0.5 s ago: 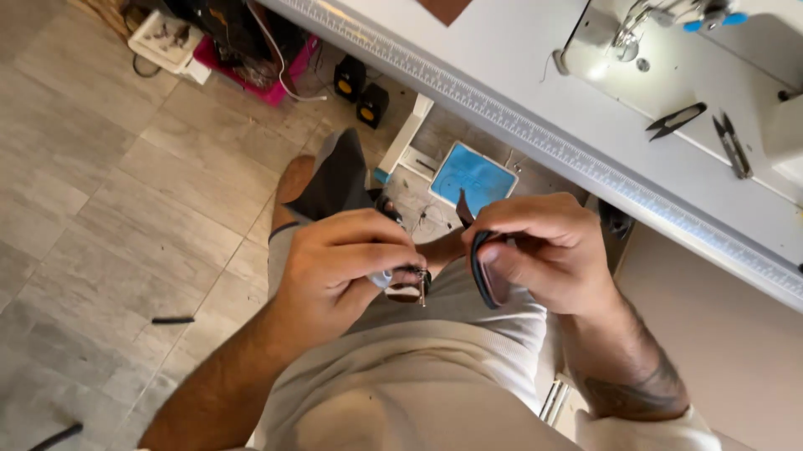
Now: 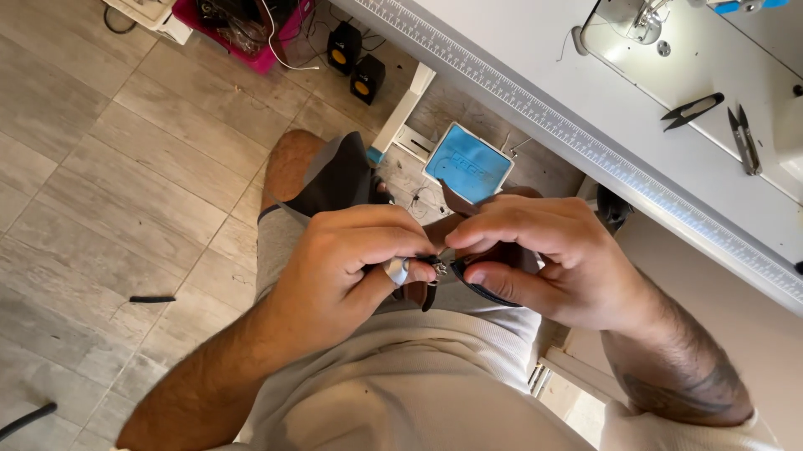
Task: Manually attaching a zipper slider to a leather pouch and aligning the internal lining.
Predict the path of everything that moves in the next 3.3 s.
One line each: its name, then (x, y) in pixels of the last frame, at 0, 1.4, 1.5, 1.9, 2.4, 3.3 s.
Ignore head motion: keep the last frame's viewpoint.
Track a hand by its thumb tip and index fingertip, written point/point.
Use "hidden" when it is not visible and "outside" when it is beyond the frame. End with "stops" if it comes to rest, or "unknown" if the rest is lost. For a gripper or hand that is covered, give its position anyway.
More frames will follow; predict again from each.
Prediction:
brown leather pouch with black zipper: (474, 273) (471, 253) (472, 251) (474, 251) (459, 245) (449, 250)
small metal zipper slider: (440, 267) (443, 262) (443, 261) (443, 262) (433, 256) (420, 276)
left hand: (431, 255)/(433, 259) (436, 252)/(423, 266) (437, 252)/(422, 267) (436, 252)/(425, 266) (426, 246)/(416, 261) (421, 261)/(391, 281)
right hand: (464, 279)/(452, 240) (449, 265)/(437, 222) (447, 265)/(435, 224) (443, 264)/(433, 221) (436, 266)/(438, 221) (416, 279)/(442, 233)

